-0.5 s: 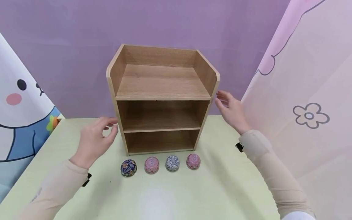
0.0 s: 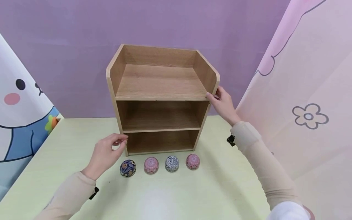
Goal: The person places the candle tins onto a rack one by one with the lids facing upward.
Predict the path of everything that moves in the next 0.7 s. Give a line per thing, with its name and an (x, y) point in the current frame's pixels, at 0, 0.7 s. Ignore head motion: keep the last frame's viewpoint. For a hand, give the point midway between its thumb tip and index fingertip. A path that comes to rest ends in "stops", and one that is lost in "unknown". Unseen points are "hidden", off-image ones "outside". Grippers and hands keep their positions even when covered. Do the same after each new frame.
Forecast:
left hand: (124, 140) (132, 151)

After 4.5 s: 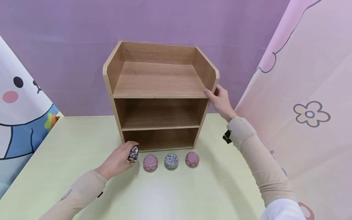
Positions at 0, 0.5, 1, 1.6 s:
dark blue floral candle tin: (133, 154) (137, 154) (139, 156) (141, 157)
left hand: (134, 153) (139, 155) (140, 156) (144, 157)

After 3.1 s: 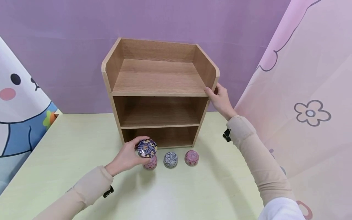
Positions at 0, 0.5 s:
dark blue floral candle tin: (147, 149) (152, 139)
left hand: (149, 149) (155, 139)

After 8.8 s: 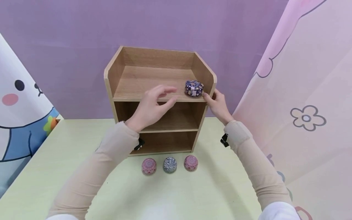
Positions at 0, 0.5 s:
left hand: (175, 95) (162, 124)

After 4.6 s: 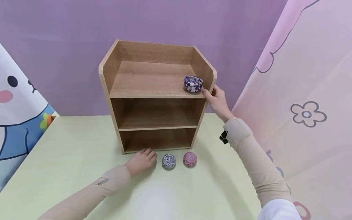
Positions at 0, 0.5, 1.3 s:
pink patterned candle tin: hidden (151, 157) (149, 148)
left hand: (152, 156) (149, 152) (152, 148)

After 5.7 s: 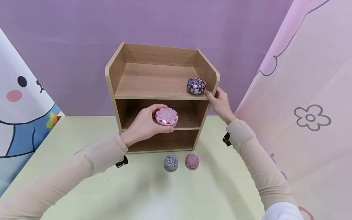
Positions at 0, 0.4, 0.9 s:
pink patterned candle tin: (167, 117) (171, 107) (171, 95)
left hand: (170, 118) (173, 107) (175, 96)

